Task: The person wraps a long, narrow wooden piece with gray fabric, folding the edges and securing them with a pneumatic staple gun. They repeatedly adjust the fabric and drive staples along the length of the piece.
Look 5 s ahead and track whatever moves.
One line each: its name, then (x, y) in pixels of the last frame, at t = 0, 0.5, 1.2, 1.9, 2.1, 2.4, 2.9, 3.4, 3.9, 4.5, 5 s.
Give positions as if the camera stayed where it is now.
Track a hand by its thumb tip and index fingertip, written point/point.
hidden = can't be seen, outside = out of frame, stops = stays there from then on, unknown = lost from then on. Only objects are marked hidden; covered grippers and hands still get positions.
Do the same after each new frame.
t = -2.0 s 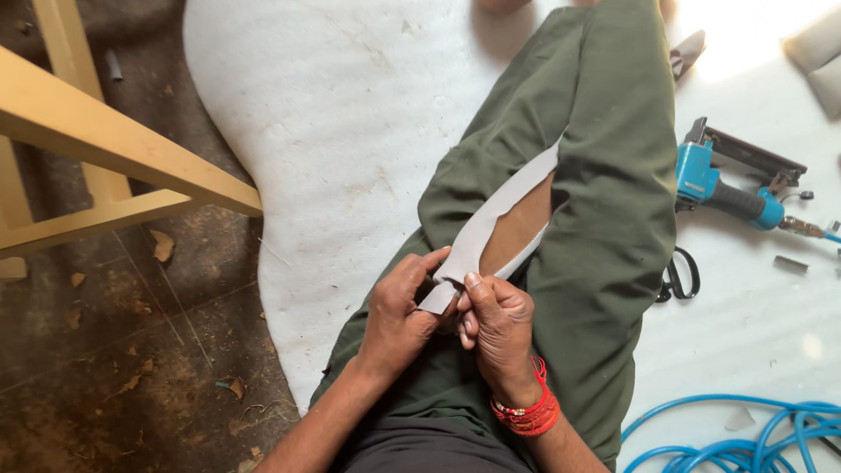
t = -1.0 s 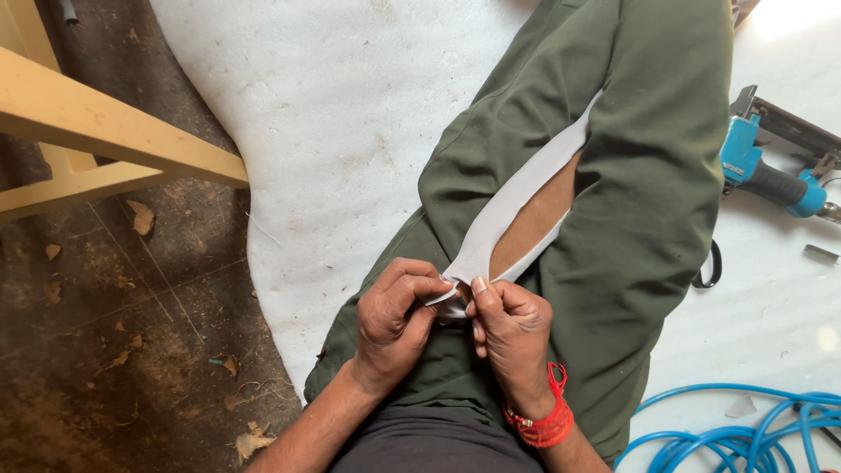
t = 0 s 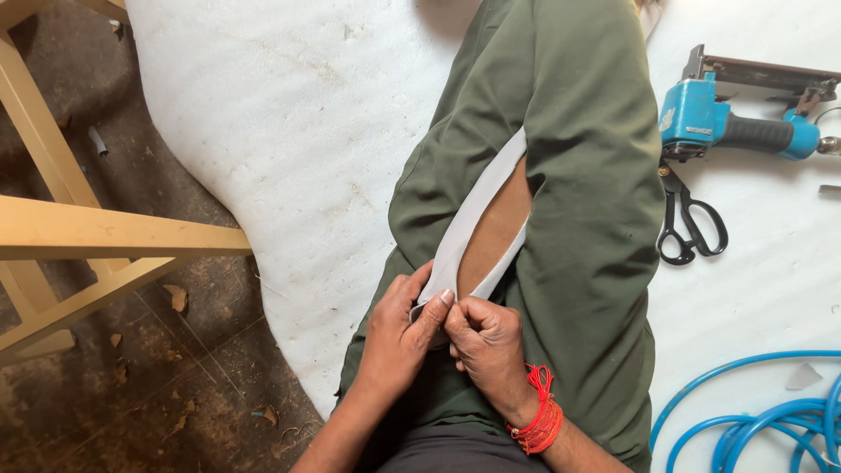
long wooden piece wrapped in gray fabric: (490, 223) (499, 223) (505, 218) (503, 217) (505, 201) (497, 188) (487, 183) (486, 182) (489, 175) stops
blue pneumatic staple gun: (736, 116) (736, 116) (736, 116) (736, 116) (736, 116) (736, 116) (772, 55) (570, 294) (536, 301) (564, 312) outside
left hand: (443, 294)/(433, 263) (446, 291)/(444, 253) (456, 288)/(459, 276) (462, 290)/(455, 276) (461, 285)/(453, 265) (454, 287)/(441, 260) (454, 285)/(437, 254) (464, 278)/(445, 249) (471, 286)/(446, 247) (483, 291)/(419, 236) (445, 277)/(449, 276)
right hand: (446, 305)/(445, 333) (454, 302)/(453, 331) (461, 302)/(465, 329) (468, 310)/(472, 334) (694, 225)/(667, 246) (757, 138)/(812, 80) (749, 111)/(789, 37) (624, 373)/(622, 297) (566, 369)/(556, 304) (582, 377)/(573, 313) outside

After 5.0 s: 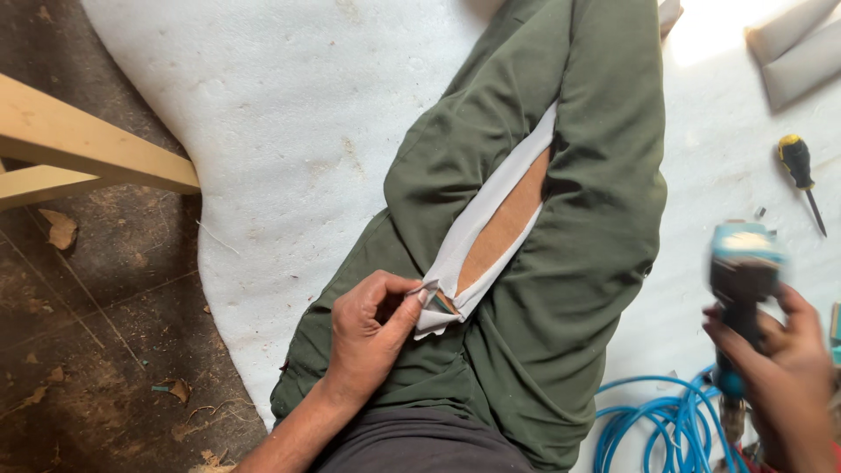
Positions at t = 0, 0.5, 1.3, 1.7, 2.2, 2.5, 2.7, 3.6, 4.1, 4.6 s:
long wooden piece wrapped in gray fabric: (499, 217) (505, 224) (506, 258) (489, 243) (499, 259) (517, 261) (550, 265) (561, 250) (541, 246) (540, 235)
blue pneumatic staple gun: (742, 296) (697, 313) stops
left hand: (420, 296)/(419, 294) (455, 274)/(448, 228) (492, 258)/(500, 226) (471, 233)/(476, 247) (505, 274)/(494, 212) (501, 315)/(511, 218) (503, 340)/(527, 235) (539, 274)/(546, 198) (683, 178)/(689, 158) (661, 177)/(642, 163)
right hand: (719, 337)/(747, 311) (581, 342)/(568, 305) (473, 342)/(450, 299) (703, 290)/(695, 282) (556, 316)/(567, 304) (624, 365)/(641, 356) (613, 296)/(590, 249) (536, 260)/(529, 239) (488, 299)/(541, 236) (545, 257)/(523, 216)

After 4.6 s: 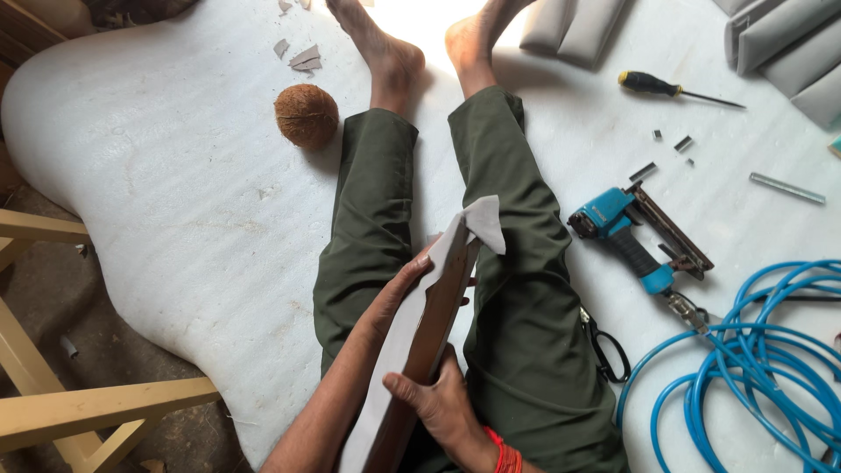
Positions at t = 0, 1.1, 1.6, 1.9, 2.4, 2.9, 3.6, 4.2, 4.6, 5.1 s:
long wooden piece wrapped in gray fabric: (410, 348) (398, 421) (403, 419) (399, 432) (406, 418) (405, 416) (395, 413) (399, 401) (395, 386) (396, 375)
left hand: (424, 260)/(453, 235) (402, 332)/(393, 304) (416, 364)/(405, 305) (418, 378)/(411, 316) (420, 387)/(417, 324) (417, 380)/(419, 323) (412, 302)/(403, 290) (427, 306)/(412, 288) (426, 308)/(413, 284) (424, 316)/(415, 288)
right hand: (391, 374)/(415, 335) (438, 383)/(430, 387) (445, 356)/(444, 348) (446, 327)/(440, 321) (444, 314)/(443, 322) (438, 318)/(437, 329) (434, 328)/(429, 334) (433, 322)/(425, 329) (436, 319)/(422, 317) (436, 322)/(432, 322)

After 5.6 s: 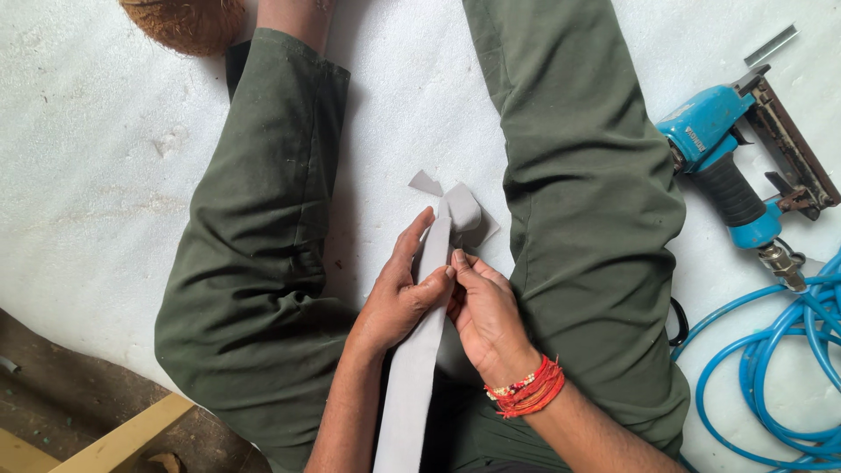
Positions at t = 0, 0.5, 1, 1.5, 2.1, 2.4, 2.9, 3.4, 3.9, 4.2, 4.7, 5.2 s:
long wooden piece wrapped in gray fabric: (415, 355) (412, 365) (409, 384) (407, 344) (407, 345) (406, 333) (404, 332) (403, 305) (408, 295) (405, 298) (397, 314) (398, 312)
left hand: (450, 276)/(428, 214) (446, 280)/(425, 215) (441, 327)/(394, 239) (423, 272)/(374, 189) (430, 243)/(388, 175) (406, 140)/(377, 114) (426, 180)/(394, 131) (425, 184)/(409, 125) (426, 184)/(409, 123) (427, 182)/(413, 126) (427, 128)/(392, 76) (418, 182)/(404, 135)
right hand: (460, 253)/(448, 254) (458, 272)/(451, 269) (448, 217)/(434, 213) (426, 164)/(425, 172) (429, 168)/(429, 177) (432, 170)/(430, 181) (424, 168)/(421, 173) (433, 167)/(424, 176) (437, 180)/(430, 194) (434, 184)/(432, 201) (426, 195)/(427, 214) (428, 190)/(423, 206)

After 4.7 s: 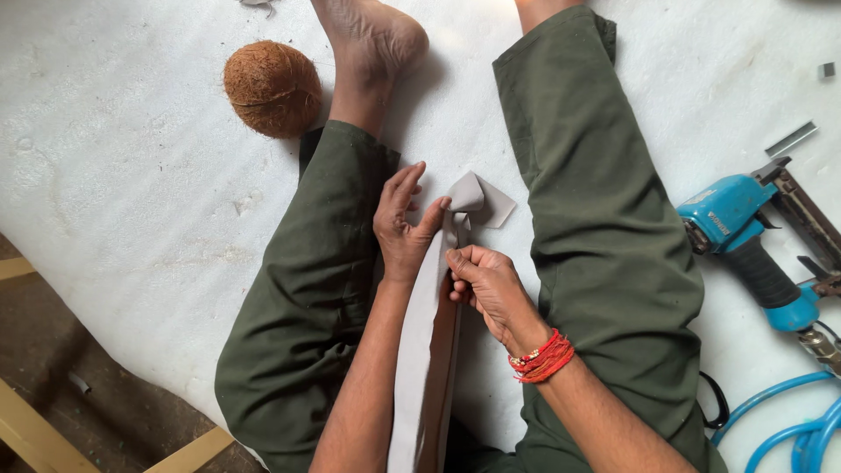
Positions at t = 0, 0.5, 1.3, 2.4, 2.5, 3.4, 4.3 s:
long wooden piece wrapped in gray fabric: (426, 355) (428, 355) outside outside outside outside outside
blue pneumatic staple gun: (762, 239) (762, 239) (762, 239) (740, 418) (677, 462) (690, 458) (787, 339)
left hand: (450, 201)/(424, 165) (445, 243)/(435, 207) (521, 407)/(532, 325) (490, 417)/(499, 340) (495, 422)/(502, 344) (502, 432)/(501, 348) (496, 431)/(495, 341)
right hand: (452, 254)/(453, 270) (454, 250)/(450, 263) (538, 397)/(527, 391) outside/(725, 450) outside/(668, 462) outside/(666, 462) (741, 415)/(778, 341)

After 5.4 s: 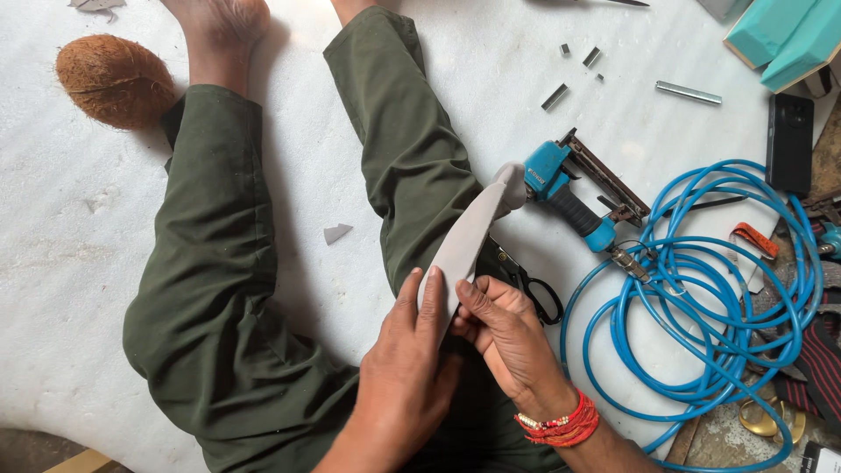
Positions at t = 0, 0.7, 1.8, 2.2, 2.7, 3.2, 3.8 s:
long wooden piece wrapped in gray fabric: (427, 322) (433, 342) (428, 312) (428, 312) (432, 313) (432, 320) (443, 286)
left hand: (441, 354)/(431, 268) (439, 356)/(444, 286) (465, 236)/(437, 177) (474, 253)/(452, 188) (473, 260)/(466, 189) (472, 267)/(462, 193) (451, 340)/(433, 243)
right hand: (468, 287)/(467, 301) (478, 295)/(465, 292) (467, 271)/(455, 278) (472, 277)/(448, 268) (480, 275)/(461, 273) (469, 289)/(463, 284) (488, 236)/(478, 242)

